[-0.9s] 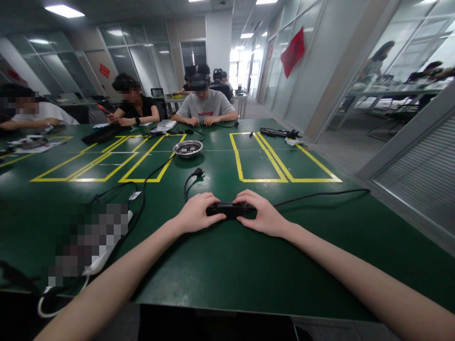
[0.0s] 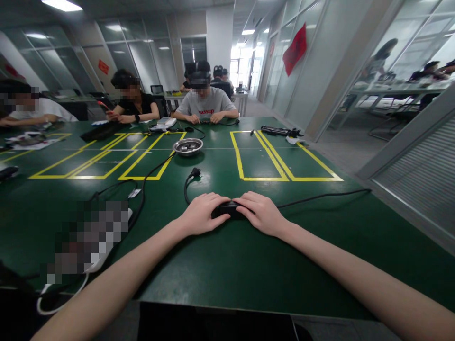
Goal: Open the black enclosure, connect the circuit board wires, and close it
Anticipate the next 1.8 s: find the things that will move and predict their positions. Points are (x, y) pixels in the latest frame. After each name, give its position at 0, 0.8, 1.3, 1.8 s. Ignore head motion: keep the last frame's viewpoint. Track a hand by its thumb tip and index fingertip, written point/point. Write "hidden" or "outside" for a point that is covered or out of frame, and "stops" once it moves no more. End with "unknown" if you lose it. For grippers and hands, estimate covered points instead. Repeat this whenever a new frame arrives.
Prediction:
black enclosure cover: (230, 206) (234, 210) (237, 213) (241, 211)
black enclosure base: (230, 212) (234, 215) (237, 218) (241, 217)
left hand: (229, 218)/(230, 203) (235, 219)/(234, 206) (234, 221)/(232, 210) (240, 225)/(244, 205)
right hand: (237, 207)/(231, 205) (237, 218)/(233, 208) (236, 224)/(237, 215) (243, 215)/(248, 210)

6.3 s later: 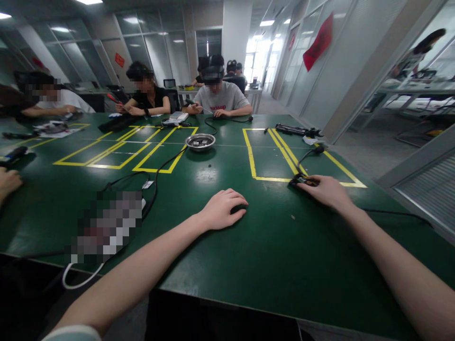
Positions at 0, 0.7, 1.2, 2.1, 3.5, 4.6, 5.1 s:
black enclosure cover: (300, 185) (244, 198) (243, 194) stops
black enclosure base: (304, 192) (245, 222) stops
circuit board with power cord: (299, 189) (253, 209) (238, 211) (240, 204) (239, 210) stops
left hand: (245, 211)/(249, 207) (245, 230)/(246, 202) (240, 222)/(247, 200) (229, 206)/(228, 206) (225, 217)/(225, 214) (225, 208)/(225, 211) (232, 198)/(231, 194)

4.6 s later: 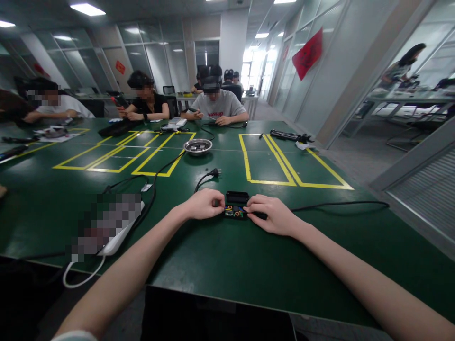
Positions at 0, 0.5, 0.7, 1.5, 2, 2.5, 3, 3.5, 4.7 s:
black enclosure cover: (237, 197) (237, 198) (237, 199) (237, 209) (240, 212) (240, 214) (240, 217) (240, 210) (245, 215)
black enclosure base: (235, 217) (235, 217) (235, 217) (235, 216) (238, 218) (239, 219) (240, 222) (239, 216) (245, 221)
left hand: (221, 210)/(222, 213) (229, 201)/(228, 197) (228, 201)/(227, 195) (226, 219)/(232, 207) (235, 211)/(233, 209) (242, 221)/(226, 218) (244, 226)/(224, 219) (243, 222)/(228, 214) (234, 222)/(238, 213)
right hand: (248, 214)/(246, 218) (246, 204)/(241, 193) (246, 205)/(239, 196) (243, 218)/(238, 211) (241, 224)/(237, 217) (240, 224)/(236, 220) (240, 229)/(236, 218) (241, 222)/(239, 211) (242, 225)/(237, 211)

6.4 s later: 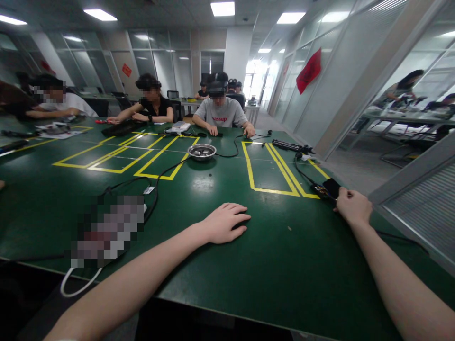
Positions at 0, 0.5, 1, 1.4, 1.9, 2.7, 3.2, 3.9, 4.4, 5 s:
black enclosure cover: hidden (333, 193) (328, 191) (256, 220) (255, 212) (241, 205) stops
black enclosure base: hidden (323, 192) (311, 191) (251, 232) (246, 229) stops
circuit board with power cord: hidden (329, 193) (328, 193) (247, 224) (250, 218) (240, 218) (236, 217) (238, 216) (239, 213) (240, 220)
left hand: (246, 229)/(251, 220) (246, 229)/(251, 220) (246, 229)/(252, 221) (253, 239)/(252, 218) (246, 245)/(255, 203) (245, 232)/(238, 218) (245, 227)/(243, 214) (226, 217)/(223, 216) (227, 211)/(223, 212) (226, 221)/(229, 220)

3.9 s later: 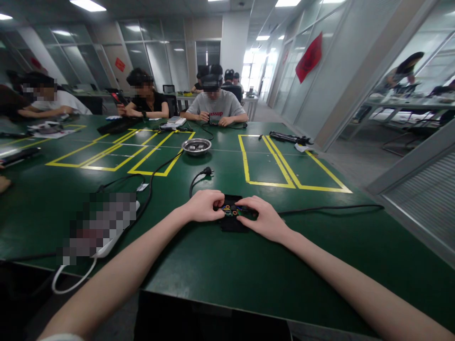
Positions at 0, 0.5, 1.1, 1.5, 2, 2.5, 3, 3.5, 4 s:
left hand: (220, 212)/(217, 210) (220, 206)/(217, 206) (220, 215)/(223, 214) (221, 216)/(223, 217) (220, 215)/(219, 214) (219, 207)/(215, 210) (219, 193)/(220, 194) (222, 198)/(220, 193) (224, 201)/(219, 197)
right hand: (239, 216)/(233, 208) (248, 205)/(247, 207) (251, 211)/(246, 214) (250, 215)/(245, 217) (248, 217)/(242, 219) (247, 211)/(243, 211) (244, 202)/(237, 197) (244, 204)/(240, 194) (245, 202)/(242, 195)

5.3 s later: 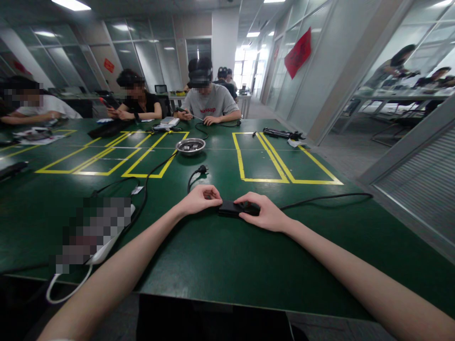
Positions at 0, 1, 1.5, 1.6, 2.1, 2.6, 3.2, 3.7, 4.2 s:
black enclosure cover: (231, 206) (232, 206) (234, 209) (234, 209) (232, 206) (233, 208) (237, 207) (241, 206) hidden
black enclosure base: (230, 213) (231, 213) (233, 215) (234, 215) (234, 211) (233, 215) (237, 212) (243, 209) hidden
left hand: (224, 204)/(218, 202) (228, 204)/(226, 205) (239, 219)/(218, 214) (238, 219)/(218, 214) (241, 216)/(222, 209) (240, 220)/(230, 206) (240, 217)/(232, 208) (238, 215)/(239, 202) (236, 223)/(240, 214)
right hand: (240, 214)/(234, 206) (236, 211)/(231, 205) (234, 221)/(232, 210) (234, 222)/(232, 208) (236, 216)/(230, 203) (241, 204)/(234, 206) (239, 217)/(236, 210) (242, 211)/(235, 203) unknown

